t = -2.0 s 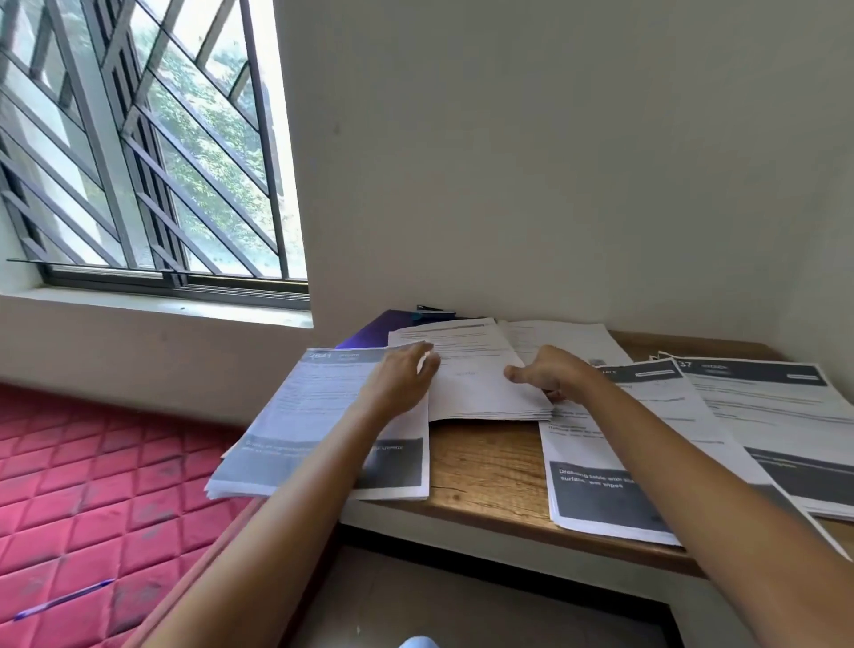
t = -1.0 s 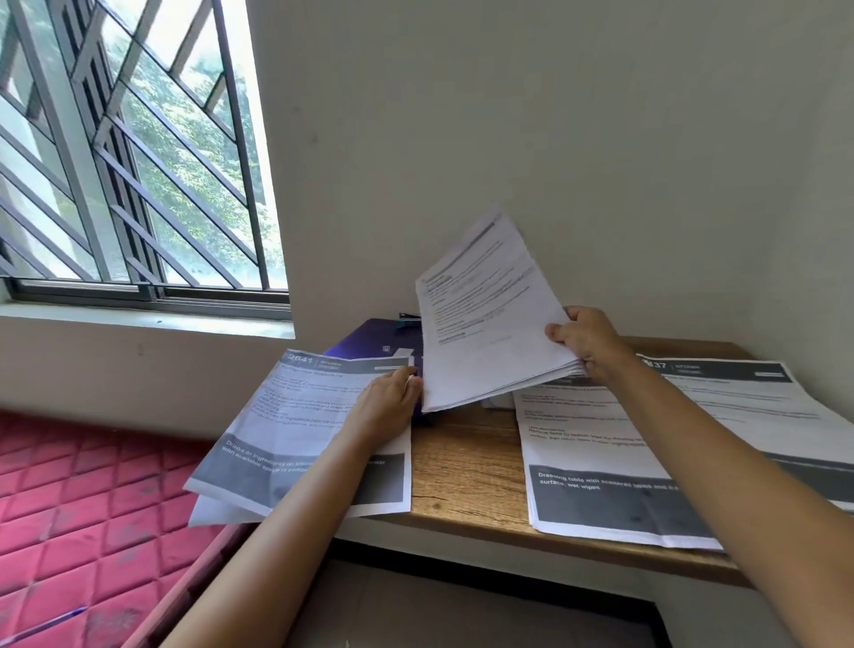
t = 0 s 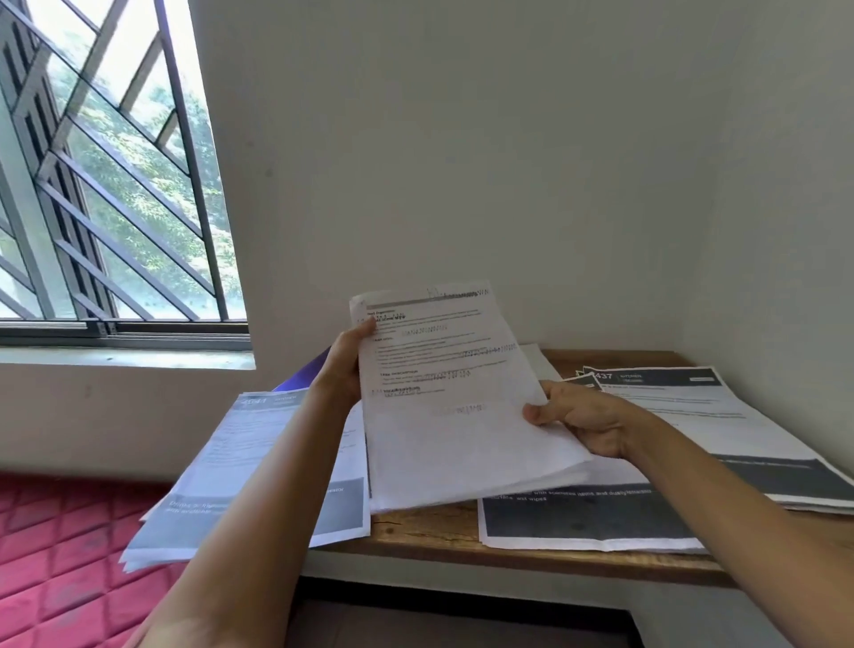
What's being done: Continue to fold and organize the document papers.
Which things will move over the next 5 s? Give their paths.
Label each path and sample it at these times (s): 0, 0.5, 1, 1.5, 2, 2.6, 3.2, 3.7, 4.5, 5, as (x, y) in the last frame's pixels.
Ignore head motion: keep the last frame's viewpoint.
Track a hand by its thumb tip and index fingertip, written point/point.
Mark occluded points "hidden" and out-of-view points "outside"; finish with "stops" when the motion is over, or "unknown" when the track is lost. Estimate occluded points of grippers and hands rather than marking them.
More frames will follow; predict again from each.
stack of white printed papers with pen scribbles: (451, 394) (474, 430) (473, 460) (473, 462) (472, 465) (482, 466) (482, 472) (479, 470) stops
left hand: (378, 323)/(400, 330) (410, 354)/(421, 357) (394, 355)/(403, 341) (400, 359)/(399, 346) (400, 360)/(401, 347) (402, 357)/(409, 347) (409, 359)/(415, 347) (400, 351)/(424, 349) (411, 344)/(433, 345) (424, 352)/(438, 346)
right hand: (521, 416)/(503, 401) (514, 358)/(512, 355) (505, 393)/(507, 378) (511, 387)/(522, 371) (508, 386)/(515, 376) (514, 374)/(523, 384) (408, 383)/(412, 350) (419, 380)/(426, 356) (423, 357)/(429, 351) (423, 349)/(431, 345)

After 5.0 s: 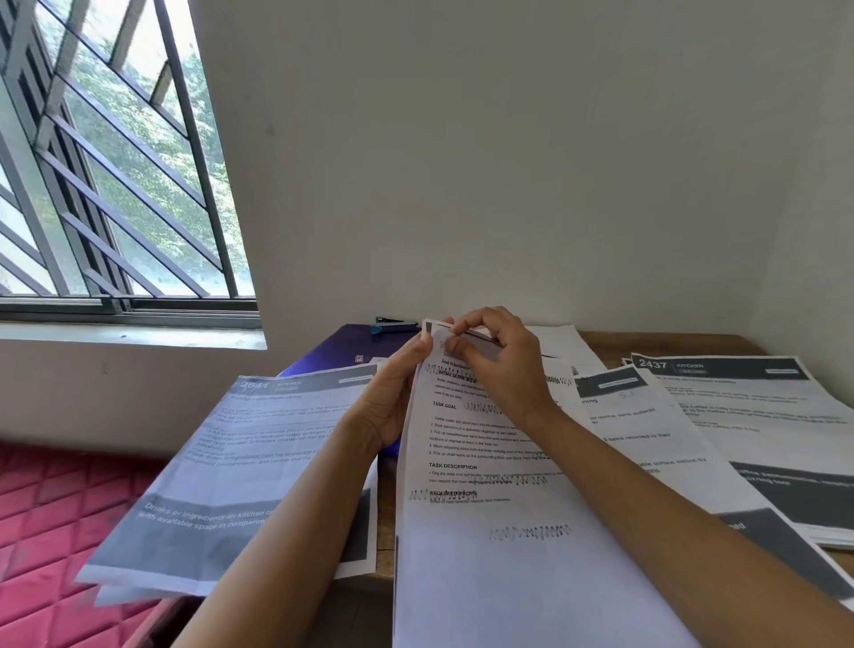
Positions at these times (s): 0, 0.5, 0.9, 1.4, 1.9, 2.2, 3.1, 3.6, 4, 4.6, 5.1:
left hand: (443, 340)/(461, 331) (448, 345)/(461, 344) (451, 346)/(464, 344) (452, 346)/(465, 343) (452, 342)/(469, 340) (435, 335)/(467, 356) (444, 340)/(469, 362) (434, 340)/(447, 348) (443, 341)/(459, 349) (443, 339)/(462, 350) (434, 332)/(458, 357)
right hand: (443, 335)/(453, 330) (442, 336)/(445, 326) (442, 338)/(440, 323) (442, 338)/(441, 325) (450, 331)/(451, 328) (451, 328)/(455, 328) (448, 329)/(447, 321) (465, 325)/(463, 328) (457, 326)/(459, 323) stops

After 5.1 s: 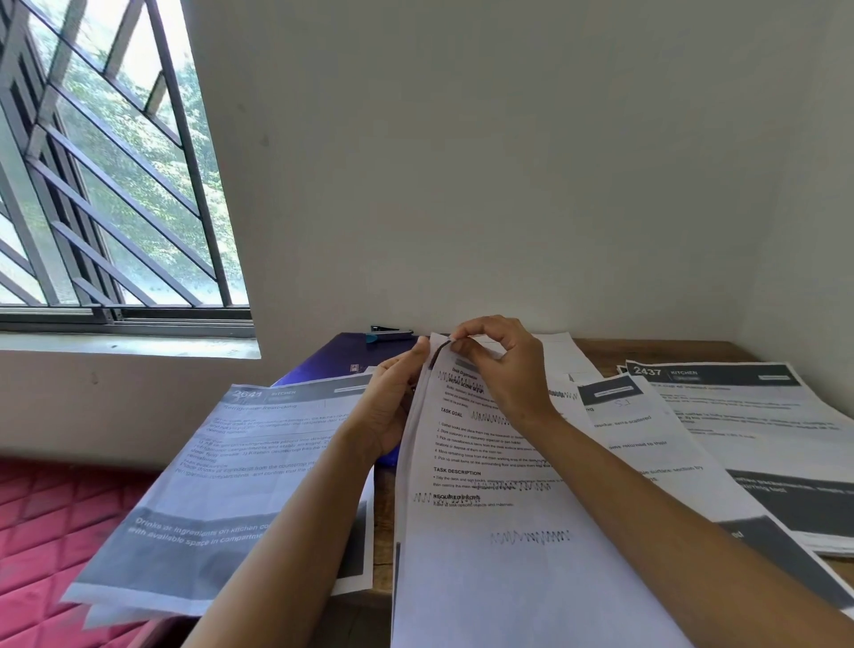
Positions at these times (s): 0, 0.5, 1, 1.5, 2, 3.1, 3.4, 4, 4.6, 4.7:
stack of white printed papers with pen scribbles: (508, 488) (508, 489) (507, 491) (507, 489) (508, 489) (509, 487) (515, 477) (479, 338) (476, 326) (475, 329)
left hand: (430, 342)/(454, 367) (439, 347)/(458, 359) (438, 350)/(457, 361) (438, 346)/(457, 366) (438, 349)/(457, 365) (443, 347)/(464, 365) (473, 335)/(481, 360) (410, 237)/(422, 231) (412, 262)/(419, 259) (416, 298)/(422, 289)
right hand: (453, 339)/(452, 334) (446, 342)/(447, 325) (441, 342)/(441, 334) (444, 341)/(444, 329) (446, 341)/(446, 336) (446, 338)/(443, 336) (457, 305)/(451, 305) (554, 218)/(621, 191) (557, 328)/(548, 306) (551, 341)/(543, 319)

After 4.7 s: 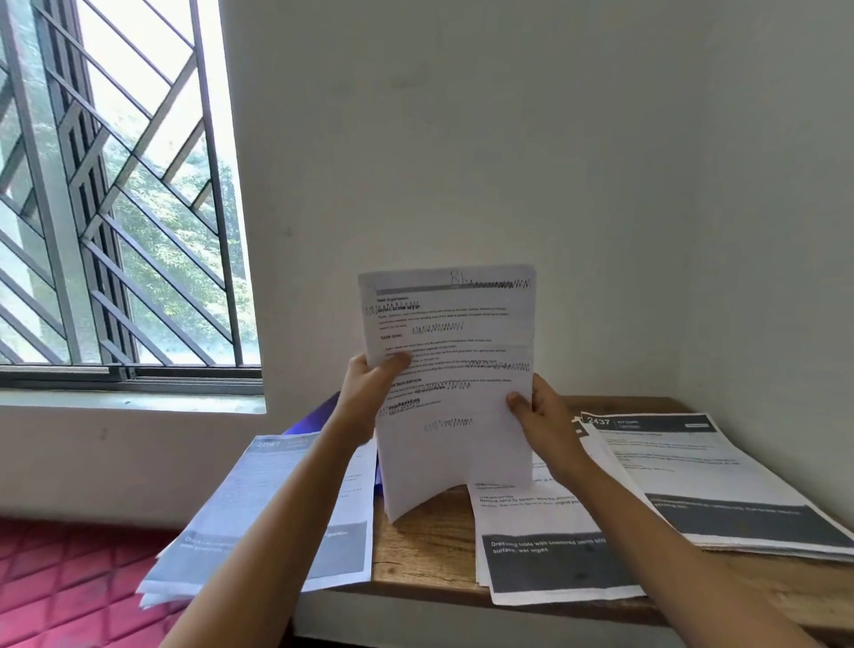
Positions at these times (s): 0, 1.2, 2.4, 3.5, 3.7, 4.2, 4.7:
stack of white printed papers with pen scribbles: (452, 382) (437, 367) (399, 493) (405, 483) stops
stack of dark-banded papers headed 3638: (563, 498) (563, 498) (563, 498) (569, 505) (572, 501) (588, 455) (591, 416)
left hand: (408, 358)/(413, 352) (407, 382)/(408, 376) (333, 469)/(335, 474) (492, 480)/(491, 460) (491, 483)/(490, 462) (487, 479)/(485, 458) (429, 370)/(457, 394)
right hand: (508, 391)/(502, 375) (503, 413)/(493, 407) (469, 495)/(470, 495) (572, 464)/(609, 453) (578, 459)/(614, 442) (619, 411)/(626, 402) (623, 379)/(628, 373)

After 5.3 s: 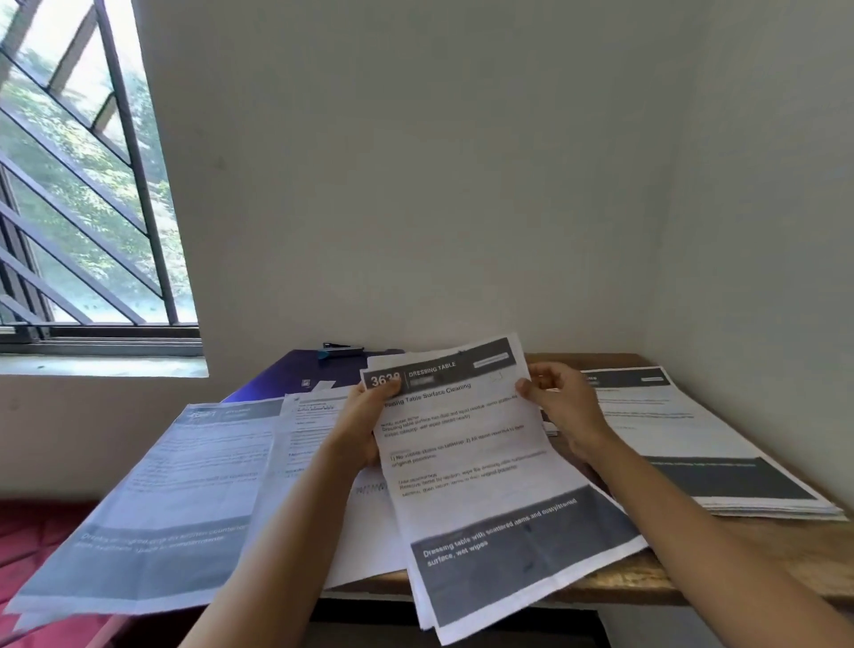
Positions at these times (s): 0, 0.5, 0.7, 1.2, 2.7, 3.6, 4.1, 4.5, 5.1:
left hand: (402, 384)/(406, 382) (394, 374)/(397, 371) stops
right hand: (516, 381)/(520, 373) (521, 380)/(528, 376) (522, 381)/(528, 374) (519, 383)/(519, 380) (502, 403)/(499, 392) (517, 371)/(520, 352) (518, 366)/(528, 332) (522, 366)/(529, 332) (527, 366)/(526, 336)

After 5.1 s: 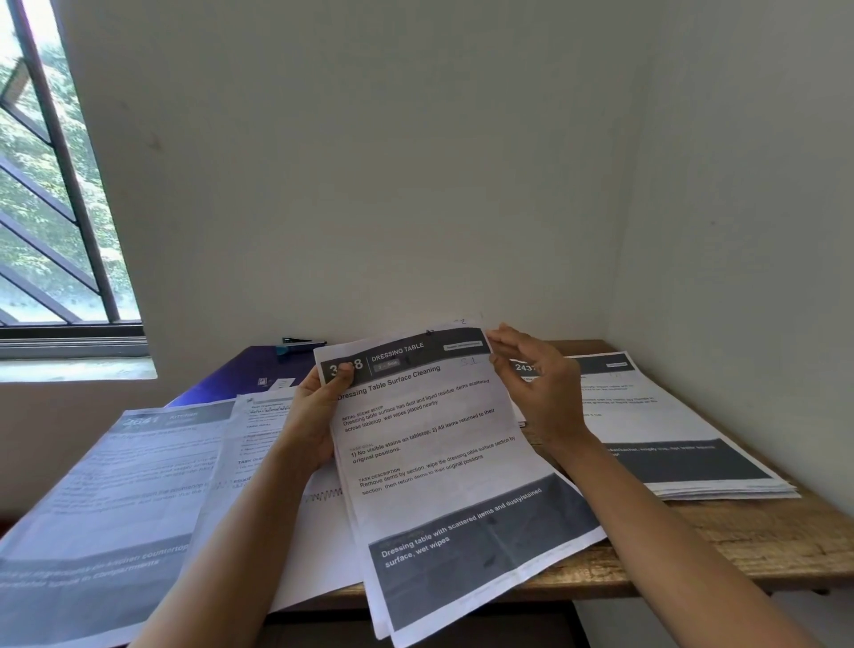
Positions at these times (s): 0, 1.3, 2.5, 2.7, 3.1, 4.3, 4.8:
right hand: (492, 357)/(491, 326) (488, 359)/(493, 334) (493, 348)/(487, 340) (490, 335)/(487, 323) (475, 361)/(468, 320) (479, 367)/(472, 361) (478, 369)/(469, 356)

